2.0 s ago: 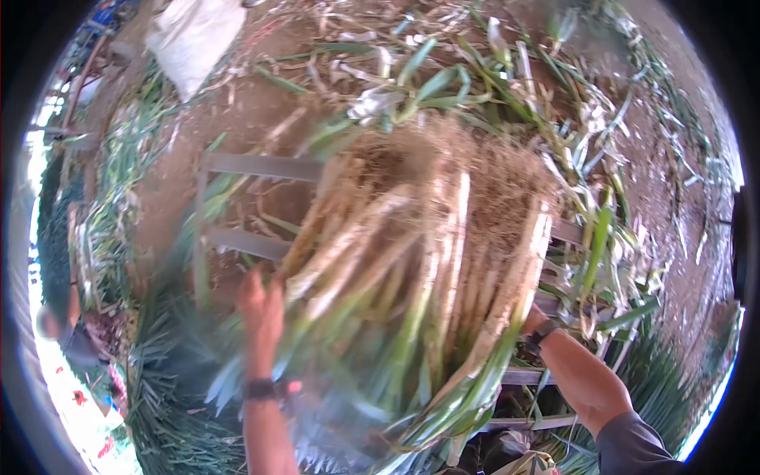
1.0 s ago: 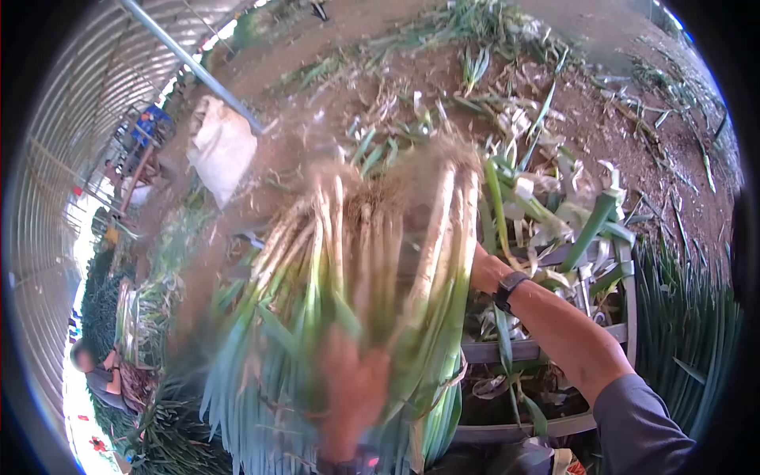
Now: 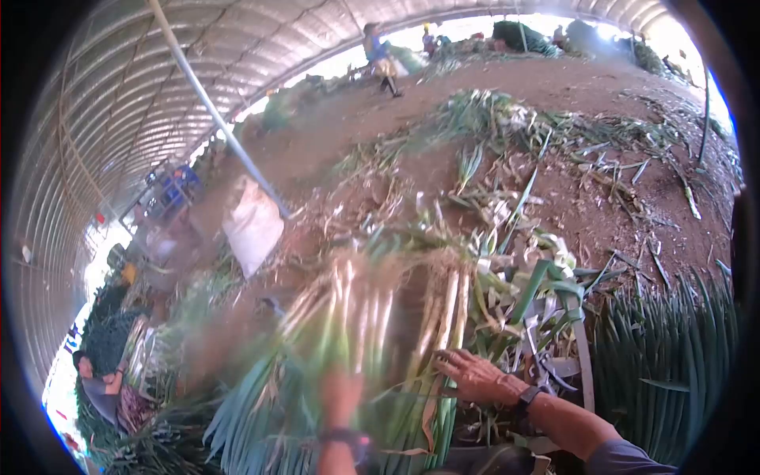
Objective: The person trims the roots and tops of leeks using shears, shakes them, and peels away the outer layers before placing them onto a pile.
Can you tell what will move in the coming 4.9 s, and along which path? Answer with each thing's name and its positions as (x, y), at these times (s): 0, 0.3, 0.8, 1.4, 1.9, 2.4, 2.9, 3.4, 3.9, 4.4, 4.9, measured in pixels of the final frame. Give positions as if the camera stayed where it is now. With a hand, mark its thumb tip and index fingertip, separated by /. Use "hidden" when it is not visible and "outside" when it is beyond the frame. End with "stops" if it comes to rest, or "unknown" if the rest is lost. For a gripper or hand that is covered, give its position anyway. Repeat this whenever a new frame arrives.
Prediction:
large bundle of unpeeled leeks: (344, 362) (336, 366) (352, 373) (355, 365) (352, 378) stops
pair of thin leeks: hidden hidden hidden hidden hidden (374, 350) (312, 359) (122, 455) hidden hidden hidden
left hand: (360, 376)/(340, 364) (366, 382)/(355, 372) (398, 396)/(386, 388) (379, 366)/(372, 362) (319, 369)/(311, 365) (366, 385)/(356, 373) (324, 374)/(316, 367) (132, 452)/(129, 443) unknown
right hand: (440, 390)/(438, 361) (425, 384)/(425, 361) (440, 400)/(431, 375) (442, 398)/(435, 374) (441, 399)/(435, 373) (439, 398)/(433, 372) (440, 397)/(433, 373) (444, 402)/(435, 379) (447, 401)/(436, 381) (449, 375)/(436, 361) (439, 389)/(431, 370)

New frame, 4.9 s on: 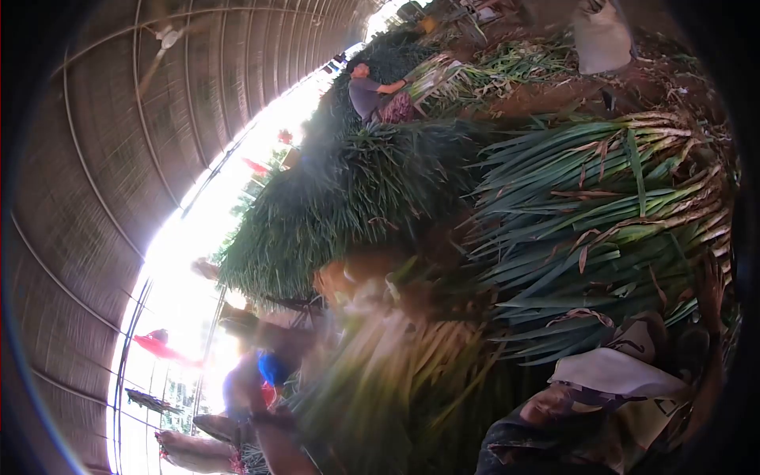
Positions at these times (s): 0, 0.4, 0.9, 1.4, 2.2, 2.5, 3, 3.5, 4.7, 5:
large bundle of unpeeled leeks: (617, 214) (617, 214) (617, 214) (650, 209) (717, 198) hidden hidden hidden hidden hidden
single long leek: hidden hidden (709, 284) (709, 284) (709, 284) (709, 284) (709, 284) (714, 277) (735, 270) hidden
left hand: (247, 372)/(240, 378) (371, 277)/(364, 269) (681, 256)/(685, 230) (694, 267)/(704, 235) (706, 289)/(714, 272) (700, 305)/(703, 287) (698, 296)/(703, 280) (702, 301)/(704, 282) (704, 303)/(706, 285) (709, 297)/(710, 284)
right hand: (699, 271)/(705, 253) (706, 290)/(715, 266) unknown

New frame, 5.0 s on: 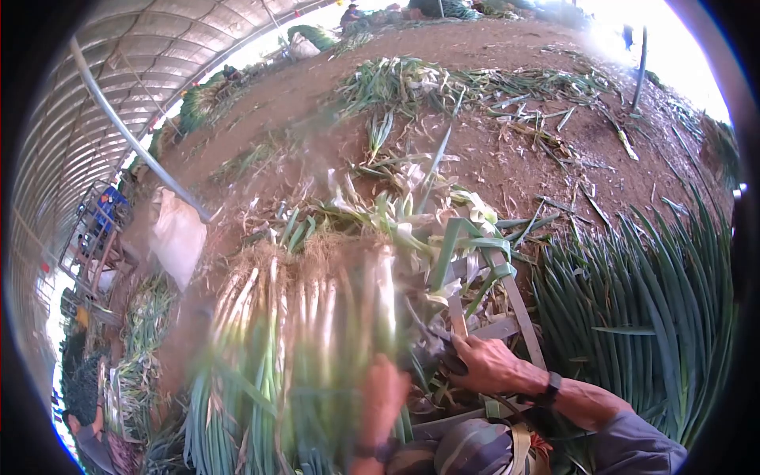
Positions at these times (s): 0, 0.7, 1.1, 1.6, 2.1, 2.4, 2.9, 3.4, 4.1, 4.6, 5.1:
dark-handled metal trimming tool: (442, 344) (450, 376) (430, 387) (406, 359) (392, 316) (399, 322) (439, 350) (416, 388) (385, 325) (390, 339) (404, 370)
single thick leek: hidden (362, 350) (360, 352) (359, 351) (363, 344) (361, 342) (359, 330) (370, 355) stops
small bunch of leeks: hidden hidden hidden hidden hidden hidden hidden (349, 356) (356, 342) (355, 344) (350, 347)
left hand: (399, 374)/(386, 368) (390, 387)/(378, 376) (375, 392)/(362, 388) (408, 394)/(408, 389) (376, 380)/(358, 369) (378, 372)/(352, 362) (367, 355)/(349, 342) (370, 388)/(359, 379) (365, 373)/(358, 372) (361, 373)/(355, 367) (358, 377)/(344, 361)
right hand: (451, 380)/(457, 342) (471, 408)/(464, 364) (455, 416)/(455, 386) (423, 391)/(424, 351) (403, 347)/(413, 322) (411, 354)/(418, 323) (460, 396)/(457, 345) (441, 414)/(435, 379) (402, 351)/(404, 324) (409, 367)/(396, 332) (424, 402)/(420, 366)

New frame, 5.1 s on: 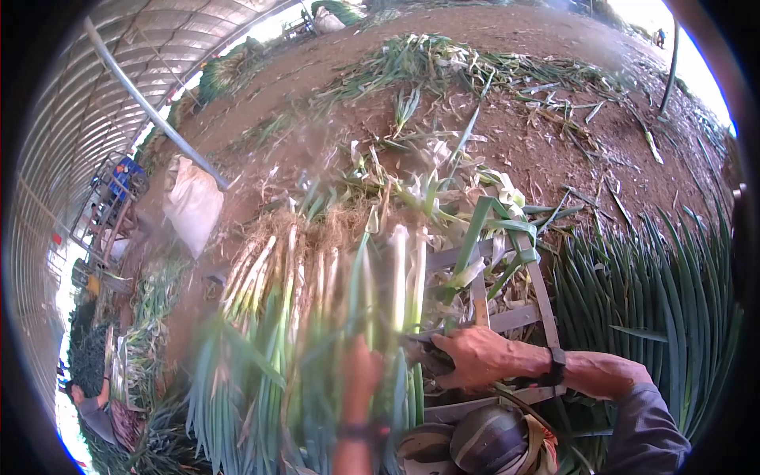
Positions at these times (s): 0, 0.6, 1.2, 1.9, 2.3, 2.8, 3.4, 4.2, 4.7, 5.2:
dark-handled metal trimming tool: (425, 350) (401, 300) (411, 370) (405, 346) (394, 305) (394, 312) (408, 345) (406, 366) (399, 343) (386, 300)
small bunch of leeks: (368, 323) (371, 320) (344, 341) (356, 337) (361, 332) (353, 329) (373, 344) (360, 342) (360, 342) (355, 327)
left hand: (374, 354)/(360, 336) (376, 365)/(368, 353) (349, 372)/(333, 358) (358, 364)/(345, 352) (362, 366)/(350, 353) (355, 361)/(344, 352) (384, 371)/(367, 362) (351, 335)/(351, 335) (291, 273)/(288, 267) (357, 336)/(345, 329)
right hand: (443, 386)/(442, 348) (421, 328)/(415, 299) (434, 400)/(434, 369) (425, 369)/(421, 345) (412, 337)/(414, 310) (413, 347)/(416, 319) (427, 371)/(422, 338) (424, 395)/(427, 361) (413, 369)/(416, 339) (403, 329)/(413, 305)

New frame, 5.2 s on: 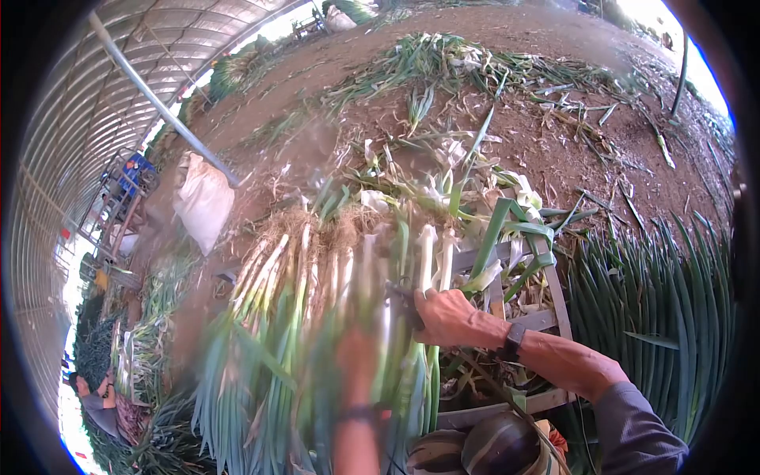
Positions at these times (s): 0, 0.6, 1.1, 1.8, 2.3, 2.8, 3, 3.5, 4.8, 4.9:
dark-handled metal trimming tool: (404, 303) (409, 323) (421, 344) (395, 378) (389, 340) (389, 313) (401, 338) (414, 359) (388, 335) (384, 332)
small bunch of leeks: (370, 330) (371, 333) (372, 337) (352, 351) (354, 343) (358, 339) (355, 341) (369, 349) (356, 345) (356, 346)
left hand: (371, 339)/(359, 331) (380, 363)/(365, 354) (374, 356)/(359, 341) (347, 370)/(336, 361) (355, 363)/(344, 359) (363, 367)/(353, 362) (362, 364)/(350, 363) (383, 375)/(368, 370) (282, 319)/(266, 303) (328, 337)/(317, 321)
right hand: (420, 333)/(430, 308) (427, 347)/(425, 316) (443, 373)/(443, 344) (419, 403)/(416, 370) (405, 367)/(413, 340) (405, 339)/(412, 318) (422, 367)/(419, 338) (433, 390)/(430, 353) (405, 360)/(396, 334) (400, 350)/(385, 327)

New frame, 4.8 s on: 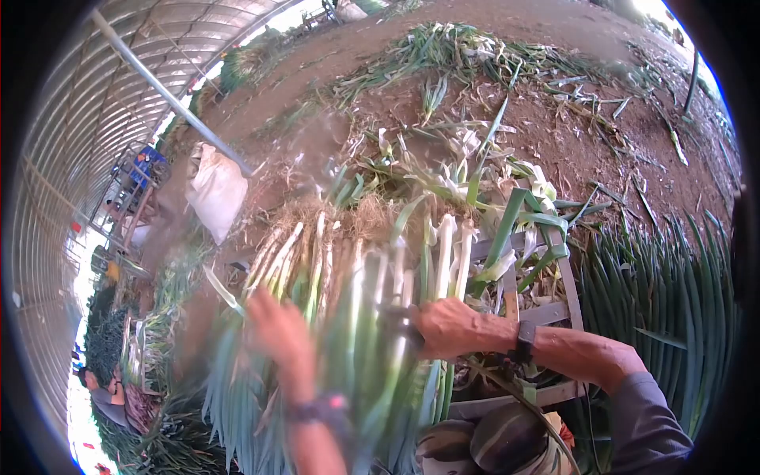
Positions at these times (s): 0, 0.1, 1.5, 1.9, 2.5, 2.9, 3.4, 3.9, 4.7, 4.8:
dark-handled metal trimming tool: (403, 323) (398, 320) (450, 341) (466, 319) (510, 334) (505, 302) (517, 324) stops
small bunch of leeks: (370, 332) (370, 334) (376, 336) (378, 334) (375, 352) (370, 349) (354, 359) (341, 353) (355, 355) (356, 352)
left hand: (297, 307)/(280, 290) (342, 324)/(331, 309) (375, 356)/(368, 359) (388, 347)/(377, 341) (392, 369)/(378, 359) (392, 372)/(379, 356) (370, 385)/(361, 366) (356, 378)/(347, 360) (359, 370)/(356, 368) (357, 368)/(355, 363)
right hand: (419, 348)/(410, 322) (414, 339)/(400, 315) (466, 374)/(470, 337) (480, 352)/(484, 315) (521, 374)/(526, 327) (476, 341)/(479, 318) (408, 294)/(414, 270) (371, 318)/(379, 324) (373, 324)/(369, 314) (369, 326)/(364, 316)

